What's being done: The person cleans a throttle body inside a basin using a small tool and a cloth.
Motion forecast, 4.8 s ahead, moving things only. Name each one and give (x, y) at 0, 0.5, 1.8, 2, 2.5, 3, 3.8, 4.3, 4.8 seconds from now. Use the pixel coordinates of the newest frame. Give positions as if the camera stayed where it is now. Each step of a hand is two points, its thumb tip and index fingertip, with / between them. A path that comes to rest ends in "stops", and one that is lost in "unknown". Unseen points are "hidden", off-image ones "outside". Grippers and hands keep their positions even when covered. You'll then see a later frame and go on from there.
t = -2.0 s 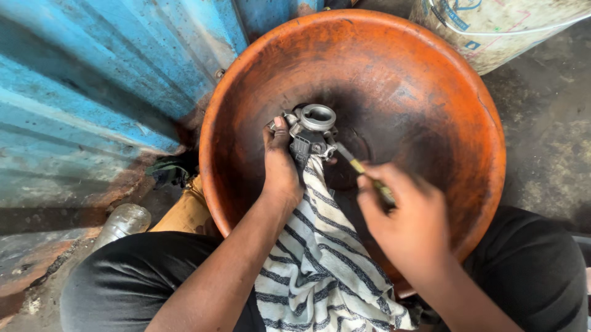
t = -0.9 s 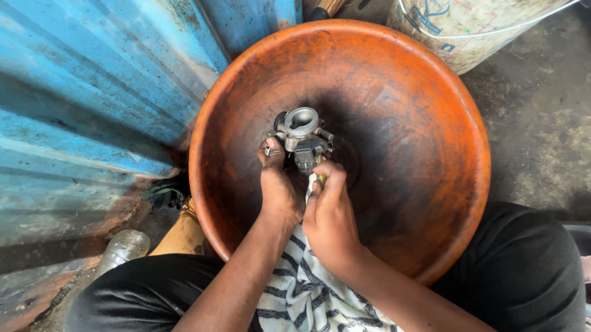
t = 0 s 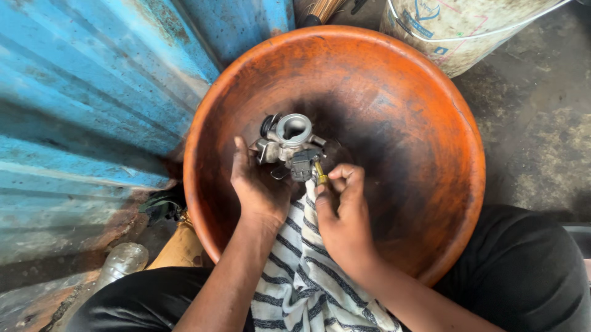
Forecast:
metal throttle body: (292, 146) (267, 162) (269, 162) (274, 162) (265, 168) (258, 176) (244, 167) (254, 170) (265, 167)
small yellow screwdriver: (320, 174) (313, 173) (311, 178) (315, 175) (316, 182) (322, 185) (329, 183) (361, 174) (347, 176)
black-and-white striped cloth: (305, 272) (310, 271) (304, 286) (309, 282) (313, 284) (320, 290) (321, 275) stops
left hand: (234, 140)/(268, 139) (227, 121)/(278, 128) (252, 140)/(280, 138) (255, 141)/(285, 136) (255, 155)/(277, 140) (253, 160)/(279, 145) (238, 154)/(258, 138) (244, 152)/(266, 138) (243, 150)/(266, 140)
right hand: (319, 186)/(331, 173) (321, 198)/(321, 191) (311, 197)/(313, 191) (311, 187)/(317, 183) (341, 168)/(325, 159) (340, 167)/(320, 172) (309, 182)/(310, 186) (366, 142)/(354, 156) (346, 172)/(337, 161)

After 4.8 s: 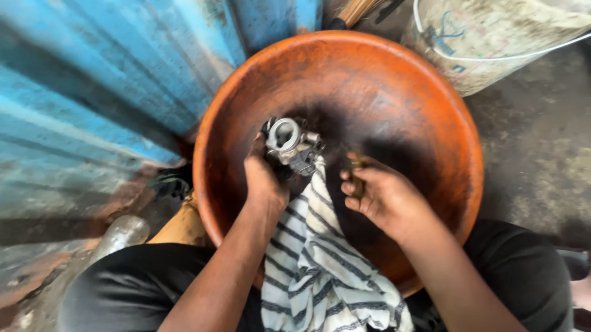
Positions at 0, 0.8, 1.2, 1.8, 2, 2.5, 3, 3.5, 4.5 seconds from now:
metal throttle body: (294, 146) (300, 151) (302, 151) (292, 145) (287, 148) (312, 160) (304, 171) stops
small yellow screwdriver: (356, 172) (345, 173) (346, 173) (334, 164) (376, 155) (354, 158) (382, 150) (389, 150) (389, 139)
black-and-white striped cloth: (319, 263) (318, 268) (320, 269) (311, 266) (311, 268) (311, 270) (318, 274) (347, 293) (297, 199)
left hand: (258, 136)/(282, 129) (266, 135)/(283, 131) (269, 137)/(286, 131) (261, 139)/(288, 135) (257, 142)/(280, 134) (291, 135)/(290, 130) (285, 176)/(261, 174) (360, 278)/(386, 261) (252, 100)/(242, 91)
right hand: (356, 169)/(348, 157) (345, 183)/(337, 164) (343, 180)/(336, 161) (333, 185)/(369, 145) (369, 176)/(401, 151) (353, 175)/(358, 160) (378, 163)/(386, 151) (390, 163)/(395, 150) (396, 149)/(392, 137)

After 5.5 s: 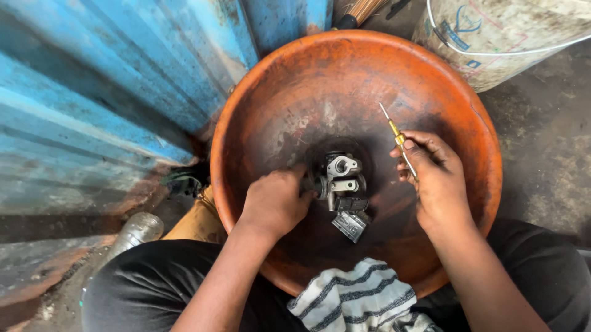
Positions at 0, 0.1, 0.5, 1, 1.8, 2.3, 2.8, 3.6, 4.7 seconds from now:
metal throttle body: (338, 182) (342, 183) (346, 185) (337, 184) (331, 176) (308, 162) (307, 168) (307, 169) (309, 178)
small yellow screwdriver: (399, 139) (399, 138) (392, 137) (393, 143) (408, 144) (371, 167) (368, 177) (364, 183) (361, 177)
left hand: (313, 194)/(303, 176) (313, 192)/(311, 163) (323, 191)/(323, 178) (324, 184)/(327, 164) (331, 156)/(321, 138) (298, 137)/(307, 146) (289, 144)/(299, 144) (288, 150)/(297, 151) (303, 151)/(312, 152)
right hand: (407, 145)/(401, 137) (407, 145)/(403, 137) (399, 144)/(395, 138) (393, 154)/(392, 140) (410, 156)/(409, 142) (373, 178)/(369, 163) (374, 188)/(362, 170) (369, 194)/(354, 173) (362, 186)/(352, 167)

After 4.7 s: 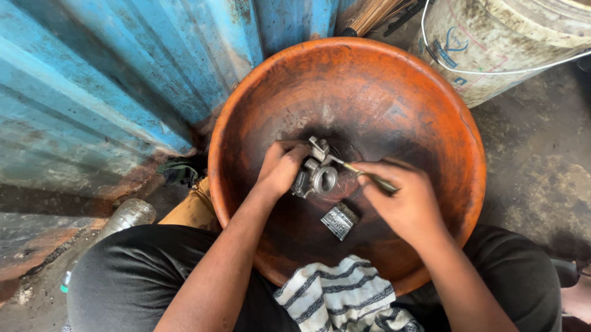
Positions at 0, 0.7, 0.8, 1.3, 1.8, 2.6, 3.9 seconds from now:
small yellow screwdriver: (361, 173) (343, 175) (342, 173) (340, 170) (338, 171) (340, 174) (339, 177)
left hand: (306, 147)/(313, 150) (316, 149)/(310, 145) stops
right hand: (361, 181)/(353, 164) (348, 193)/(343, 177) (347, 187)/(342, 171) (342, 184)/(339, 166) (341, 184)/(339, 167) (342, 189)/(343, 175) (339, 189)/(342, 179)

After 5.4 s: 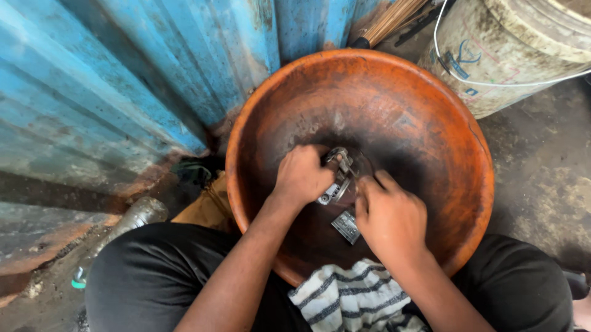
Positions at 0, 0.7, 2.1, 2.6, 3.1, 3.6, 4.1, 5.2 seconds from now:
metal throttle body: (335, 176) (333, 184) (335, 187) (333, 188) (329, 186) (332, 193) stops
small yellow screwdriver: (357, 184) (357, 180) (360, 193) (350, 182) (357, 186) (359, 197) (360, 198) (365, 194)
left hand: (337, 160)/(331, 156) (337, 159)/(317, 167) (332, 169)/(320, 168) (331, 171)/(317, 170) (337, 165)/(326, 167) (341, 174)/(327, 173) (339, 171)/(326, 173) (333, 175)/(323, 171)
right hand: (361, 196)/(363, 184) (361, 199)/(361, 186) (364, 208)/(365, 194) (354, 199)/(353, 183) (363, 194)/(364, 190) (364, 209)/(362, 201) (364, 209)/(363, 201) (367, 204)/(367, 196)

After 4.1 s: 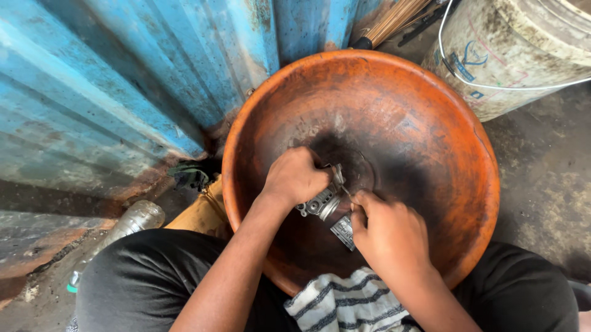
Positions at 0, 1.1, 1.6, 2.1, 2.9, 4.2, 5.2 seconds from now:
metal throttle body: (321, 192) (323, 194) (323, 195) (324, 195) (327, 192) (317, 158) (317, 162)
small yellow screwdriver: (353, 200) (358, 196) (353, 196) (359, 200) (356, 196) (374, 185) (356, 190)
left hand: (332, 172)/(319, 173) (325, 176)/(315, 171) (328, 175)/(315, 174) (328, 176)/(316, 173) (327, 174)/(315, 171) (313, 185)/(304, 131) (310, 183)/(313, 131)
right hand: (357, 212)/(356, 203) (360, 207)/(360, 198) (351, 201)/(354, 195) (356, 209)/(359, 198) (353, 198)/(357, 189) (373, 192)/(373, 181) (358, 197)/(352, 183)

